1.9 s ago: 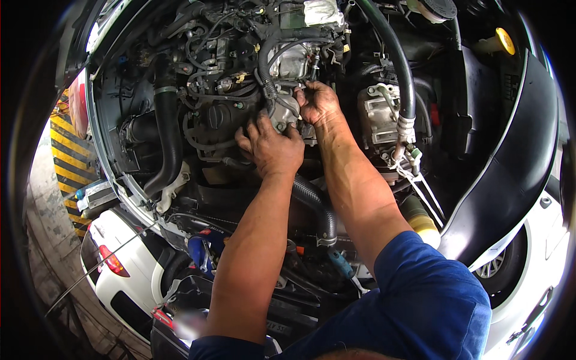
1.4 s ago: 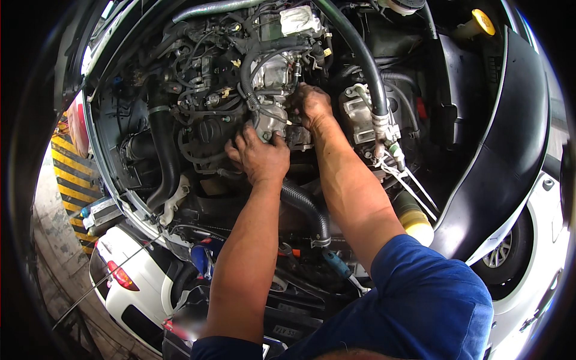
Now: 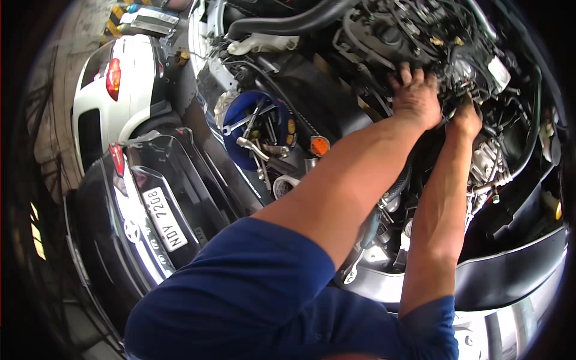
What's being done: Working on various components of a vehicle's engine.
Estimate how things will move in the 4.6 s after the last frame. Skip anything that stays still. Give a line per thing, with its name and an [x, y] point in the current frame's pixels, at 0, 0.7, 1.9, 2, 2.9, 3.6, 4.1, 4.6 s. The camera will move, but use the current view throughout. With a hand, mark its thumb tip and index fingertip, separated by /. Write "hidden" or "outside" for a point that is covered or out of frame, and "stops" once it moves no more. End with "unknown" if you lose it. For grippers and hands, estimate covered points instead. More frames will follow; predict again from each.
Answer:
blue-handled pliers: hidden hidden hidden hidden hidden [183, 164] [264, 159] [447, 123]
ratchet wrench with black grip: [277, 150] [277, 150] [279, 127] [279, 125] [275, 131] [300, 139] stops
silver combination wrench: [261, 168] [261, 168] [271, 158] [269, 160] [235, 137] [237, 152] stops
left hand: [437, 105]/[430, 73] [286, 224]/[285, 218] [268, 141]/[277, 138] [269, 141]/[276, 139] [239, 171]/[242, 166] [176, 167]/[176, 163] [245, 142]/[250, 134] [423, 109]/[415, 71]
right hand: [463, 96]/[466, 92] [384, 209]/[390, 197] [284, 130]/[289, 142] [284, 130]/[289, 142] [263, 146]/[273, 134] [276, 171]/[275, 150] [284, 195]/[295, 153] [433, 126]/[437, 130]

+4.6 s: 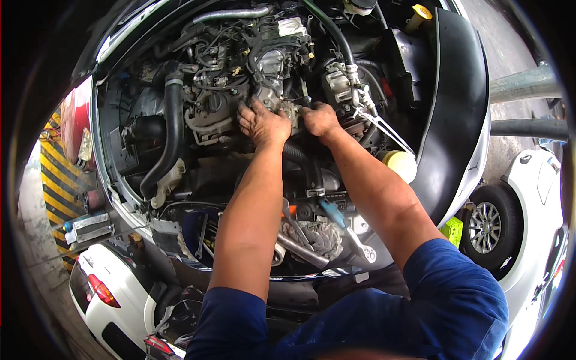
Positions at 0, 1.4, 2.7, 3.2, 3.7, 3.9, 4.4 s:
blue-handled pliers: [305, 97] [283, 90] [292, 86] [305, 95] [196, 235] [198, 237] [203, 240]
left hand: [278, 113]/[248, 100] [273, 123]/[245, 107] [276, 124]/[249, 107] [282, 113]/[255, 99] [197, 238]/[188, 233] [192, 255]/[192, 248] [200, 246]/[198, 245]
right hand: [298, 112]/[307, 108] [276, 92]/[286, 100] [280, 100]/[292, 95] [304, 109]/[307, 104] [237, 252]/[220, 238] [214, 272]/[207, 264] [292, 171]/[286, 152]

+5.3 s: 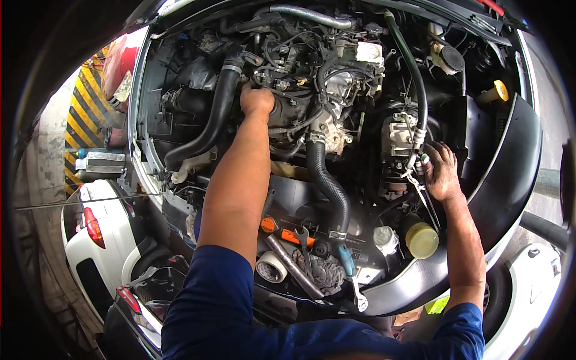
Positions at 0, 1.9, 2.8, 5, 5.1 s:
left hand: [265, 86]/[256, 81] [280, 95]/[280, 90] [298, 100]/[285, 90] [364, 74]/[350, 73] [362, 73]/[348, 73]
right hand: [427, 162]/[431, 144] [417, 166]/[419, 143] [416, 166]/[418, 143] unknown

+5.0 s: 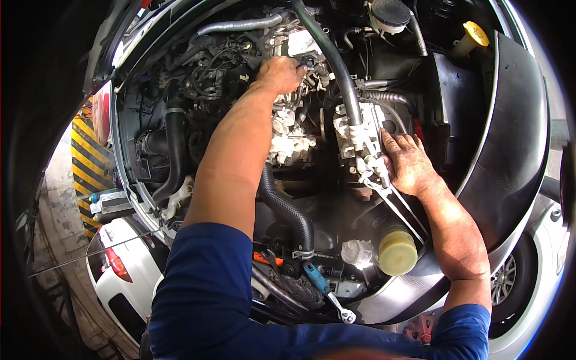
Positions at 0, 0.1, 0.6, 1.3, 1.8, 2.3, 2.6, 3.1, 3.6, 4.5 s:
left hand: [306, 68]/[294, 71] [303, 67]/[291, 71] [298, 69]/[289, 72] [298, 74]/[295, 71] [310, 77]/[303, 75] [309, 70]/[302, 71] [310, 69]/[301, 70] [319, 81]/[311, 66] [236, 122]/[235, 116] [231, 109]/[220, 97]

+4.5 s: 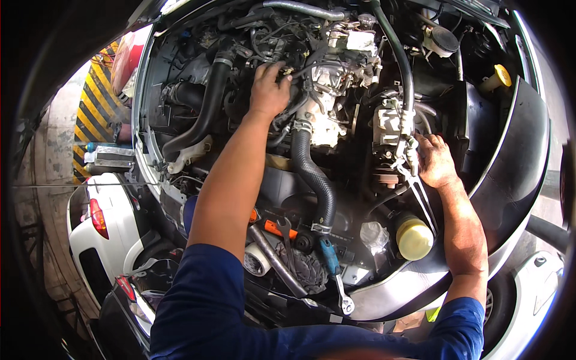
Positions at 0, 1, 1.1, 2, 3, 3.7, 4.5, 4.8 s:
left hand: [287, 76]/[280, 63] [291, 78]/[288, 72] [291, 78]/[285, 72] [295, 72]/[287, 71] [286, 82]/[278, 71] [291, 75]/[283, 66] [290, 77]/[288, 70] [291, 78]/[289, 71]
right hand: [417, 152]/[419, 134] [332, 65]/[339, 52] [329, 64]/[332, 59] [322, 62]/[327, 57] [325, 61]/[331, 58] [338, 69]/[342, 69] [319, 75]/[328, 71] [316, 69]/[326, 65]

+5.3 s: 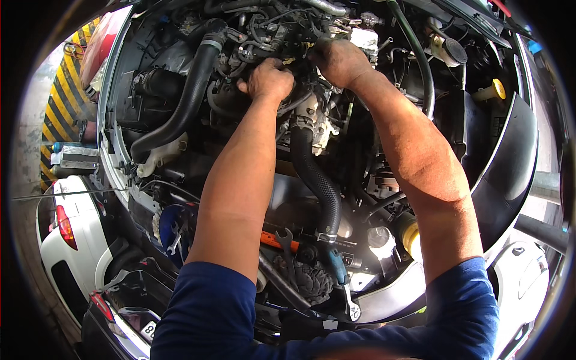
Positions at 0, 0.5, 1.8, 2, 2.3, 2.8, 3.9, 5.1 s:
left hand: [284, 72]/[278, 62] [288, 65]/[281, 60] [299, 64]/[288, 62] [296, 63]/[278, 65] [292, 67]/[274, 68] [308, 61]/[285, 64] [290, 72]/[277, 66] [288, 72]/[276, 65]
right hand: [310, 57]/[318, 53] [338, 55]/[334, 53] [328, 40]/[329, 39] [316, 44]/[320, 39] [310, 43]/[312, 42] [325, 44]/[323, 40] [345, 45]/[347, 42] [358, 51]/[356, 47]

